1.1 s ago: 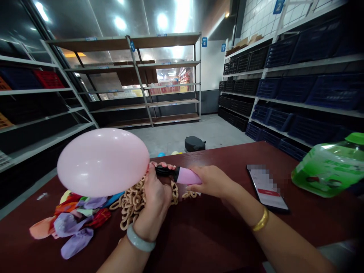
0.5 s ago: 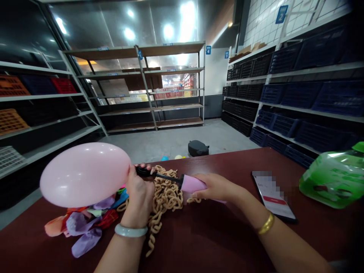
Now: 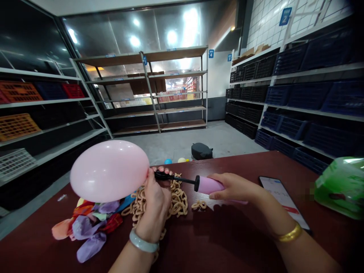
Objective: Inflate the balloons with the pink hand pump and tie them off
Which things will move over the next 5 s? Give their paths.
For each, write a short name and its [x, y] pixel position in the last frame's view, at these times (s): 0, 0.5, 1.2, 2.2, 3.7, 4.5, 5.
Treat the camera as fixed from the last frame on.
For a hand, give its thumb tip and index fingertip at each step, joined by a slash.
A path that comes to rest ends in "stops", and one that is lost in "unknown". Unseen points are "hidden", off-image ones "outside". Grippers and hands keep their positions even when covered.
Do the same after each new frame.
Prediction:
inflated pink balloon: [110, 171] [127, 167] [132, 161] [190, 153] [206, 144] [126, 132] [112, 142]
pink hand pump with black nozzle: [206, 185] [198, 186] [194, 191] [239, 185] stops
left hand: [154, 167]/[156, 171] [168, 170]/[171, 172] [166, 169]/[168, 172] [199, 181]/[200, 193] [203, 184]/[204, 194] [135, 163]/[136, 168] [127, 164]/[130, 169]
right hand: [212, 198]/[207, 185] [202, 200]/[197, 181] [197, 200]/[189, 183] [195, 185]/[188, 185] [200, 178]/[202, 177] [143, 166]/[144, 169] [150, 173]/[151, 174]

